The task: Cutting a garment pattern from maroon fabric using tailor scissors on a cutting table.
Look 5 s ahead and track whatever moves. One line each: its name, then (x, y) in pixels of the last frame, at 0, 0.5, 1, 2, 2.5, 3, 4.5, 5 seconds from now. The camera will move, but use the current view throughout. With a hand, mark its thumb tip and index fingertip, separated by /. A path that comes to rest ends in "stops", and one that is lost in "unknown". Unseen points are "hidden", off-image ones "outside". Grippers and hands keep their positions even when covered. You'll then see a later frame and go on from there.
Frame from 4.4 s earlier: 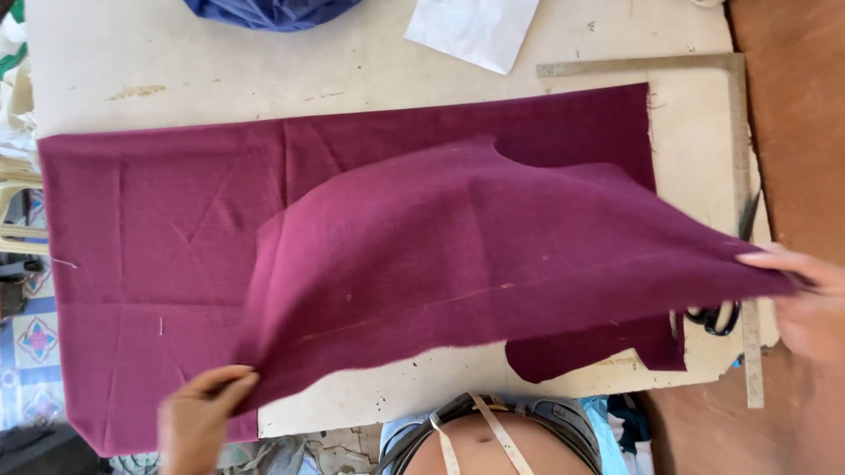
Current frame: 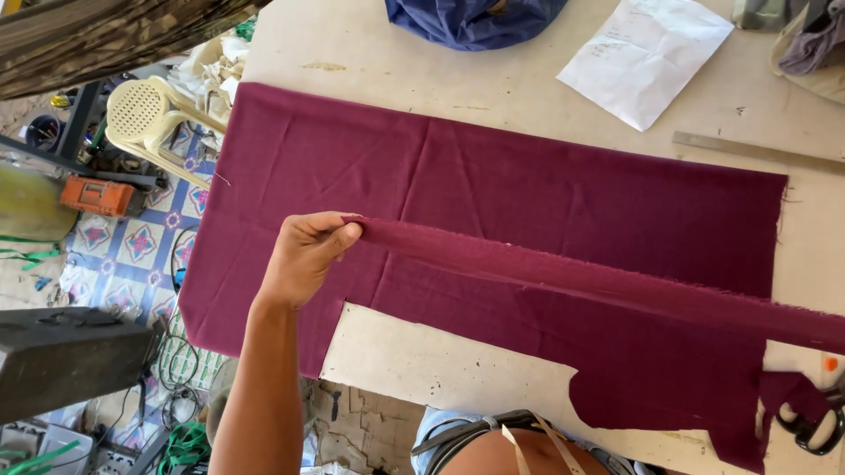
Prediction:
cut maroon garment panel with chalk lines: (601, 282) (548, 314) (561, 258) (554, 188) (537, 192) (538, 188) (555, 193) (569, 188)
left hand: (360, 232)/(361, 226) (255, 272)/(252, 247) (351, 139)/(351, 137) (408, 104)/(404, 105) (390, 101)/(393, 107) (385, 97)/(388, 99) (399, 156)/(384, 155) (414, 159)/(386, 151)

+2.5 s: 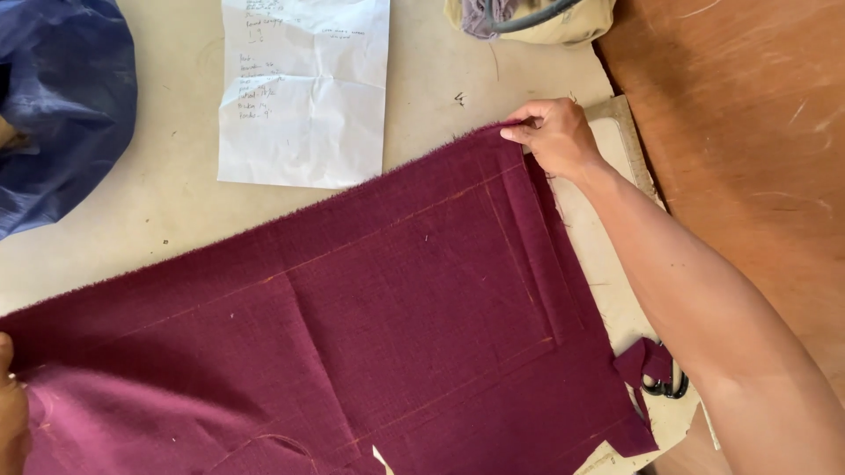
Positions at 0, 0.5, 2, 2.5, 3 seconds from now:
cut maroon garment panel with chalk lines: (317, 330) (312, 337) (339, 309) (346, 326) (363, 299)
left hand: (2, 334)/(24, 322) outside (77, 447)/(54, 453) (92, 466)/(40, 472) (112, 474)/(73, 473)
right hand: (503, 136)/(507, 125) (510, 132)/(510, 124) (448, 173)/(453, 153) unknown

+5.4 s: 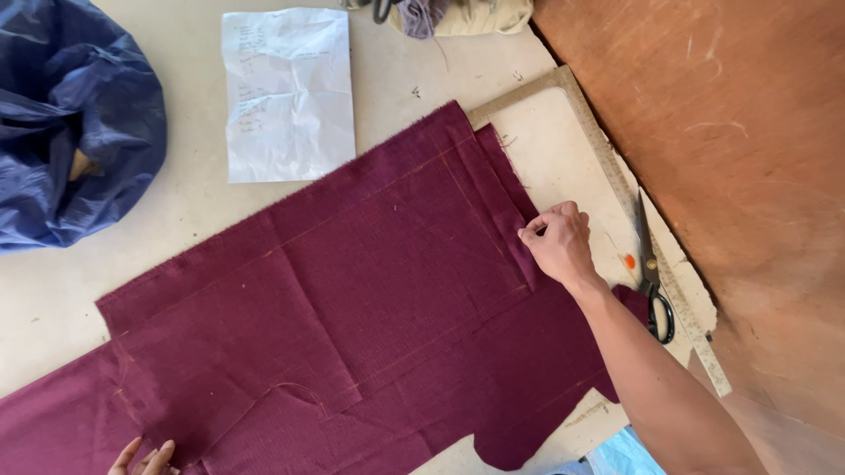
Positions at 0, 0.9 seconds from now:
right hand: (521, 233)/(529, 236) (514, 200)/(526, 189)

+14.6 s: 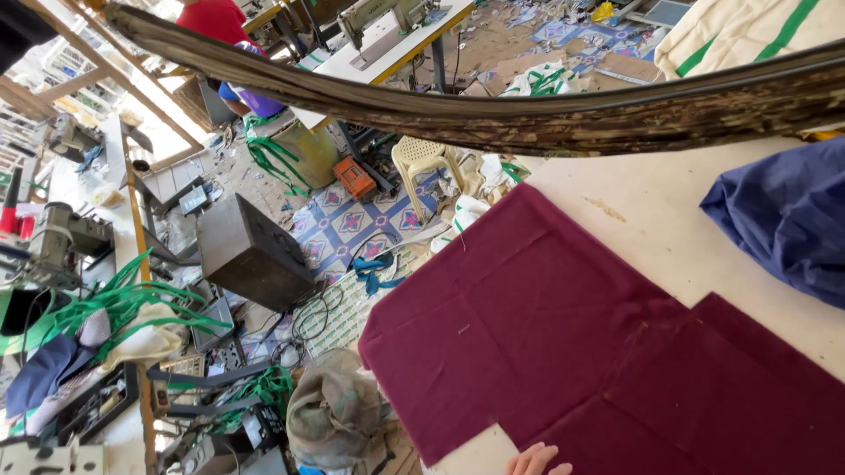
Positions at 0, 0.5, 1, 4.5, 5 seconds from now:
cut maroon garment panel with chalk lines: (746, 416) (746, 416) (746, 416) outside outside
left hand: (566, 467)/(568, 468) outside outside unknown

